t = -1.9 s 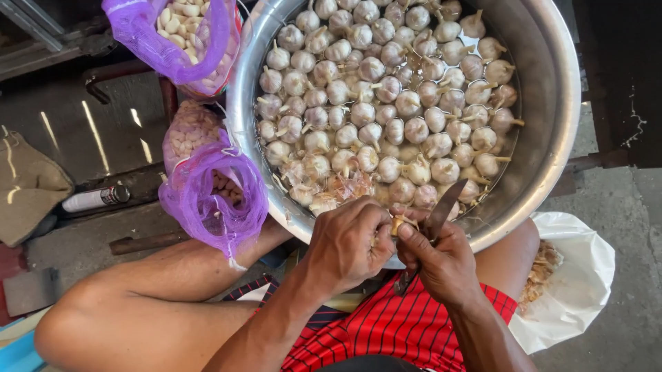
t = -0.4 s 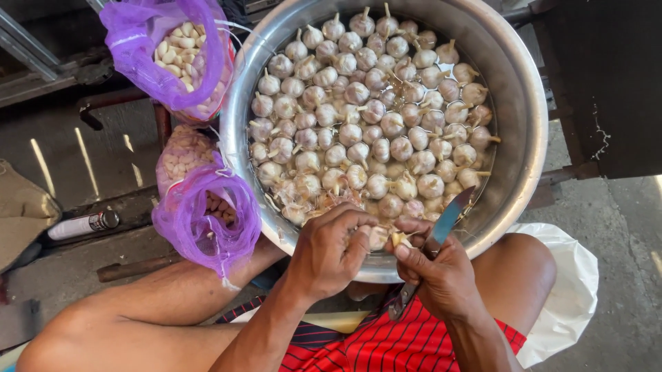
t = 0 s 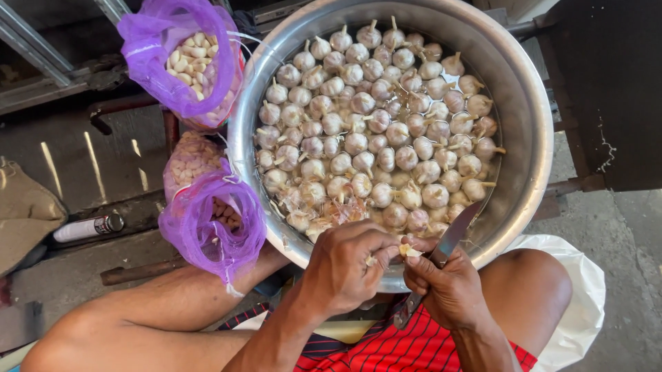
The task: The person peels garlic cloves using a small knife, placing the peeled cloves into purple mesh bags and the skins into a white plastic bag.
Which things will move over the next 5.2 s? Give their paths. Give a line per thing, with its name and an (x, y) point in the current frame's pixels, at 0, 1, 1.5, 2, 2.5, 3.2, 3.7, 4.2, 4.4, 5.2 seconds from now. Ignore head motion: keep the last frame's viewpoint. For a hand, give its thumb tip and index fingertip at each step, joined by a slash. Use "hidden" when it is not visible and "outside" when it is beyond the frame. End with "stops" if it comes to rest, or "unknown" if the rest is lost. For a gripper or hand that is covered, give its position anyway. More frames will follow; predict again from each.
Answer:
small knife: (440, 256) (434, 263) (440, 260) (443, 253) (422, 246) (396, 236) (404, 231) (413, 226) (426, 232) (440, 243)
cluster of garlic cloves: hidden hidden hidden hidden hidden (349, 233) (382, 234) (389, 225) (380, 220) (353, 238)
left hand: (392, 249)/(394, 246) (388, 255)/(383, 266) (378, 271)/(373, 271) (346, 240)/(353, 227) (340, 243)/(339, 232) (352, 244)/(351, 216) (392, 246)/(382, 223) (387, 235)/(389, 226) (376, 230)/(391, 223) (382, 229)/(379, 224)
right hand: (409, 258)/(409, 246) (414, 263)/(409, 247) (418, 254)/(406, 242) (415, 252)/(414, 239) (288, 228)/(293, 217) (359, 243)/(366, 228) (393, 238)/(396, 241) (397, 230)/(398, 235) (408, 232)/(398, 225) (410, 240)/(401, 214)

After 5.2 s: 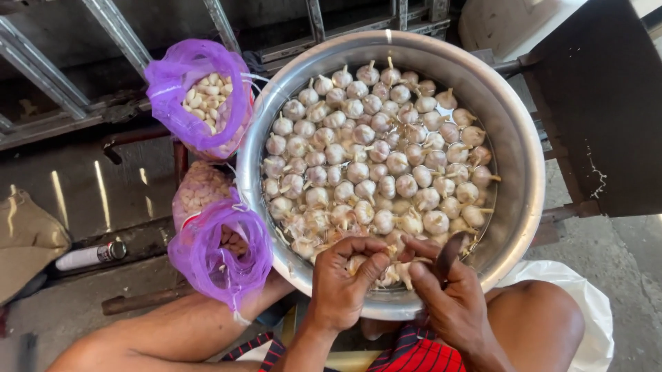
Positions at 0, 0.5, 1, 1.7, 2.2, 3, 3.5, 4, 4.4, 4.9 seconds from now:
small knife: (443, 269) (402, 287) (399, 291) (406, 302) (423, 306) (436, 303) (453, 261) (453, 278) (452, 281) (457, 276)
cluster of garlic cloves: (359, 265) (356, 274) (361, 279) (373, 290) (374, 283) (377, 265) (385, 264) (391, 271) (393, 272) (416, 266)
left hand: (386, 256)/(384, 251) (375, 276)/(382, 262) (387, 283)/(386, 272) (401, 293)/(401, 284) (402, 289)/(394, 270) (405, 268)/(392, 246) (406, 260)/(409, 241) (399, 264)/(412, 255) (409, 273)/(412, 265) (418, 275)/(413, 283)
right hand: (414, 266)/(405, 241) (399, 294)/(383, 256) (407, 304)/(392, 277) (415, 314)/(401, 300) (426, 301)/(423, 287) (430, 284)/(427, 276) (404, 278)/(419, 238) (414, 281)/(429, 241) (416, 286)/(422, 249) (418, 284)/(426, 250)

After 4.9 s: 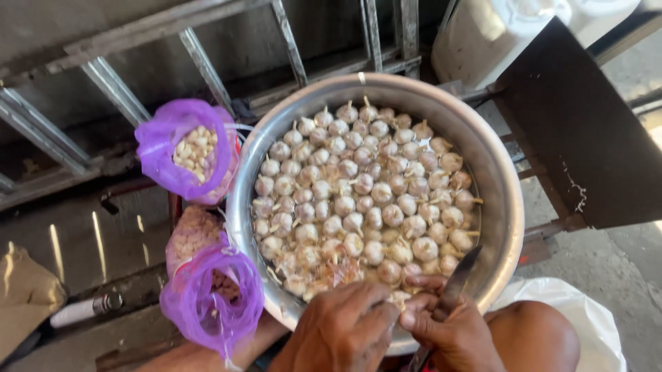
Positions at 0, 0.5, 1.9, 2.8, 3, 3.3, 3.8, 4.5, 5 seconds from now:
small knife: (444, 306) (451, 305) (469, 316) (466, 320) (466, 325) (470, 329) (458, 335) (457, 321) (453, 323)
cluster of garlic cloves: (398, 301) (406, 312) (415, 317) (412, 323) (410, 325) (407, 327) (400, 328) (398, 330) (397, 332)
left hand: (392, 312)/(387, 320) (390, 316)/(395, 308) (406, 317)/(392, 327) (398, 322)/(382, 336) (395, 326)/(383, 333) (388, 325)/(384, 332) (387, 328)/(384, 331) (400, 319)/(393, 324) (385, 340)/(384, 320)
right hand: (406, 318)/(412, 281) (416, 318)/(415, 276) (420, 333)/(432, 279) (421, 342)/(432, 285) (417, 345)/(434, 279) (416, 343)/(440, 281) (410, 337)/(439, 287) (416, 329)/(429, 275) (406, 339)/(423, 278)

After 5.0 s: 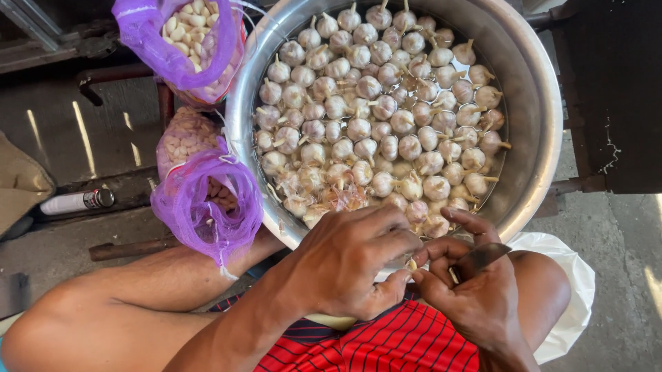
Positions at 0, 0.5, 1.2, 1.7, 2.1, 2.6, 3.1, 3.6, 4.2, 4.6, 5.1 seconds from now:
small knife: (471, 265) (472, 270) (469, 263) (429, 240) (402, 223) (441, 249) (440, 250) (432, 256) (437, 266) (447, 255) (447, 254)
cluster of garlic cloves: (412, 266) (408, 255) (424, 257) hidden hidden hidden hidden hidden hidden hidden hidden
garlic clove: hidden hidden hidden hidden (344, 228) (400, 234) (395, 237) (407, 233) (415, 243) (413, 241) (403, 242)
left hand: (401, 272)/(405, 252) (402, 253)/(392, 260) (386, 253)/(385, 259) (342, 231)/(346, 226) (348, 229)/(352, 217) (402, 245)/(398, 224) (393, 236)/(388, 217) (399, 250)/(399, 241) (403, 244)/(394, 253) (407, 242)/(394, 248) (398, 245)/(401, 228)
right hand: (416, 273)/(447, 215) (422, 261)/(451, 222) (430, 266)/(431, 249) (270, 217)/(273, 211) (370, 222)/(371, 213) (413, 238)/(412, 229) (409, 245)/(406, 237) (413, 239)/(414, 225) (417, 251)/(426, 245) (410, 252)/(416, 240) (403, 254)/(418, 231)

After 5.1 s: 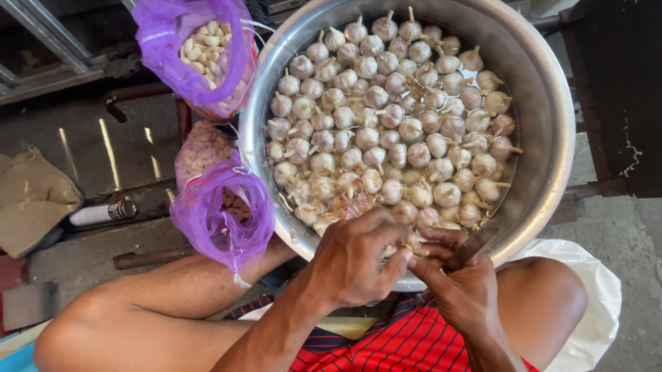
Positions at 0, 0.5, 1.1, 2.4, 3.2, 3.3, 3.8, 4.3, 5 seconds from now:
small knife: (455, 260) (456, 263) (444, 261) (425, 249) (407, 265) (406, 265) (414, 263) (411, 263) (433, 272)
garlic clove: hidden hidden hidden (390, 234) (391, 240) (394, 240) (402, 244) (407, 248) (403, 242)
left hand: (404, 252)/(406, 234) (395, 240)/(393, 251) (337, 230)/(355, 206) (382, 234)/(388, 222) (385, 246)/(396, 224) (390, 246)/(396, 225) (400, 246)/(406, 225) (409, 257)/(409, 236) (406, 253)/(408, 228)
right hand: (410, 261)/(425, 237) (409, 253)/(417, 248) (413, 247)/(418, 227) (397, 242)/(396, 227) (405, 273)/(406, 231) (405, 273)/(404, 232) (416, 272)/(407, 236) (412, 270)/(406, 250) (427, 245)/(432, 253)

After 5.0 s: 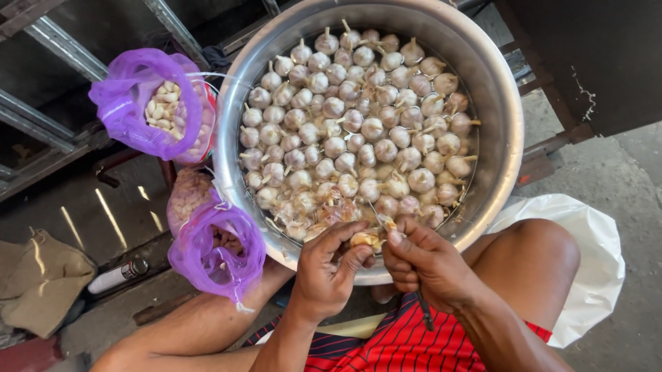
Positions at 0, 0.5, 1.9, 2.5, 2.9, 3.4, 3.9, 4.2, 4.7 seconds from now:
small knife: (401, 260) (400, 253) (421, 252) (425, 251) (429, 247) (433, 244) (404, 235) (401, 237) (397, 240)
garlic clove: (365, 240) (357, 239) (390, 247) (385, 250) (391, 246) (387, 234) (369, 231) (241, 260) hidden
left hand: (368, 249)/(367, 226) (360, 250)/(356, 228) (378, 247)/(378, 233) (367, 248)/(366, 254) (380, 250)/(378, 248) (368, 245)/(369, 252) (345, 241)/(353, 221) (349, 247)/(345, 235) (354, 248)/(350, 225)
right hand: (391, 237)/(397, 244) (388, 252)/(377, 237) (403, 248)/(397, 240) (393, 247)/(389, 240) (400, 243)/(400, 240) (401, 244)/(397, 240) (375, 235)/(376, 243) (234, 264)/(245, 252) (369, 250)/(367, 229)

